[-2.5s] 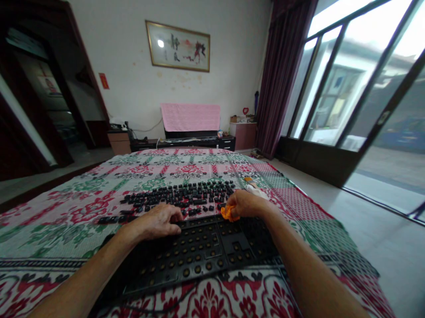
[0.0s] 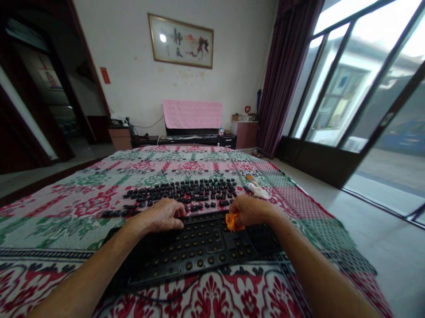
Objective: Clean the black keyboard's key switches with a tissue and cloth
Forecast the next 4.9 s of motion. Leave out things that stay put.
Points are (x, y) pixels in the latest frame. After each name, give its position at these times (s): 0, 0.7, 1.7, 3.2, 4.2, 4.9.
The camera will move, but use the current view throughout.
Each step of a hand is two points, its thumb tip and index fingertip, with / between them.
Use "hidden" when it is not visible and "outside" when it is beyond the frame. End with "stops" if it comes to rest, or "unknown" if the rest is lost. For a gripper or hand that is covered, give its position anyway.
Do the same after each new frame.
orange cloth: (233, 221) (238, 218) (247, 217) (234, 215) (230, 216) (234, 235)
black keyboard without keycaps: (191, 247) (191, 247) (188, 245) (177, 239) (168, 244) (168, 245)
left hand: (179, 224)/(182, 220) (180, 225)/(183, 220) (176, 224)/(186, 218) (163, 220)/(171, 219) (180, 216)/(183, 211) (181, 217)/(183, 211)
right hand: (241, 225)/(234, 224) (247, 221)/(240, 220) (253, 221)/(249, 219) (240, 217)/(235, 216) (238, 218)/(230, 215) (243, 238)/(232, 234)

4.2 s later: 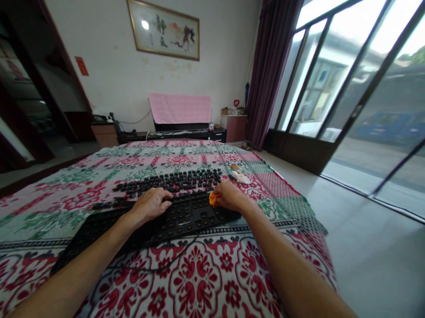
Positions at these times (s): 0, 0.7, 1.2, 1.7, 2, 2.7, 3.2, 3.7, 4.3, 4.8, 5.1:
orange cloth: (214, 199) (217, 213) (220, 212) (224, 207) (218, 203) (205, 194) (215, 203) (229, 204) (229, 209) (232, 212) (236, 210)
left hand: (169, 202)/(172, 198) (170, 202)/(172, 198) (172, 202)/(172, 198) (170, 202)/(172, 198) (171, 202)/(173, 198) (207, 192)/(203, 190) (213, 199)/(215, 201) (226, 200)/(230, 203) (227, 206)/(229, 210) (229, 209)/(233, 215) (233, 207)/(237, 211)
right hand: (220, 200)/(215, 199) (224, 215)/(215, 213) (229, 216)/(222, 216) (231, 212)/(223, 210) unknown

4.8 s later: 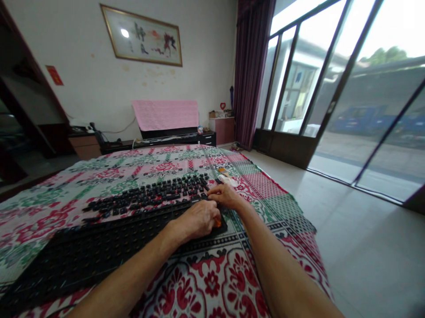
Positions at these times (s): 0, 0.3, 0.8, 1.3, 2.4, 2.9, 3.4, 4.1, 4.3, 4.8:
orange cloth: (217, 222) (222, 219) (223, 224) (219, 221) (192, 234) (193, 213) (197, 210) (198, 209) (200, 212) (206, 211)
left hand: (214, 219)/(219, 224) (218, 216)/(223, 219) (218, 222)/(225, 226) (214, 221)/(221, 225) (187, 235)/(192, 235) (190, 206)/(194, 207) (194, 209)/(193, 214) (196, 208)/(199, 208) (196, 212)/(197, 216) (205, 209)/(205, 212)
right hand: (211, 197)/(207, 196) (211, 198)/(206, 196) (211, 200)/(205, 195) (212, 200)/(204, 196) (213, 200)/(204, 197) (198, 198)/(191, 199) (201, 198)/(192, 199) (207, 200)/(192, 201) stops

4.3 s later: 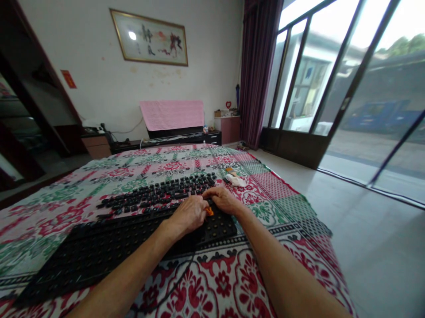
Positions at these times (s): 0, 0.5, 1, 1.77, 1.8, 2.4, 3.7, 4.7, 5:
orange cloth: (209, 211) (215, 210) (211, 209) (205, 208) (205, 208) (208, 216) (207, 231) (195, 211) (187, 215)
left hand: (205, 211)/(206, 215) (214, 209)/(213, 211) (215, 215)/(216, 221) (200, 206)/(206, 207) (199, 206)/(206, 206) (205, 213)/(207, 219) (200, 227)/(211, 233) (190, 209)/(195, 211) (181, 212)/(187, 215)
right hand: (214, 198)/(201, 198) (214, 198)/(202, 199) (213, 198)/(203, 199) (214, 198)/(202, 199) (214, 198)/(202, 199) (214, 198)/(202, 199) (214, 197)/(202, 198) (207, 204)/(195, 201) (206, 204)/(195, 201)

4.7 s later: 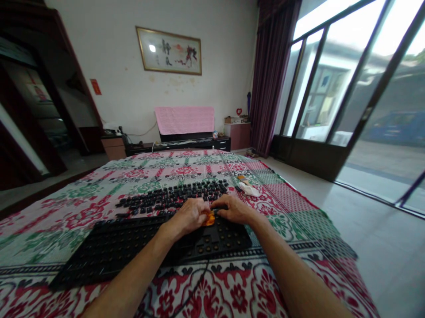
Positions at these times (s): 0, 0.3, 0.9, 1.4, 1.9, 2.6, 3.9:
orange cloth: (209, 218) (201, 222) (203, 219) (203, 221) (203, 222) (207, 224) (202, 245)
left hand: (204, 216)/(208, 218) (195, 218)/(201, 222) (200, 220)/(201, 221) (199, 222)/(198, 226) (198, 223)/(199, 227) (203, 223)/(206, 226) (201, 240)/(202, 248)

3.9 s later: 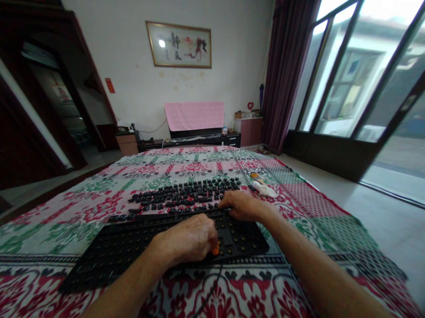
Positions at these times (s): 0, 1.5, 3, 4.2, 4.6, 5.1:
orange cloth: (215, 249) (207, 249) (196, 218) (198, 225) (200, 224) (200, 233)
left hand: (214, 243)/(215, 252) (199, 243)/(207, 252) (191, 219)/(195, 222) (190, 223)/(196, 226) (193, 224)/(199, 225) (193, 231)/(197, 234)
right hand: (234, 212)/(221, 213) (233, 211)/(221, 212) (213, 215)/(210, 215) stops

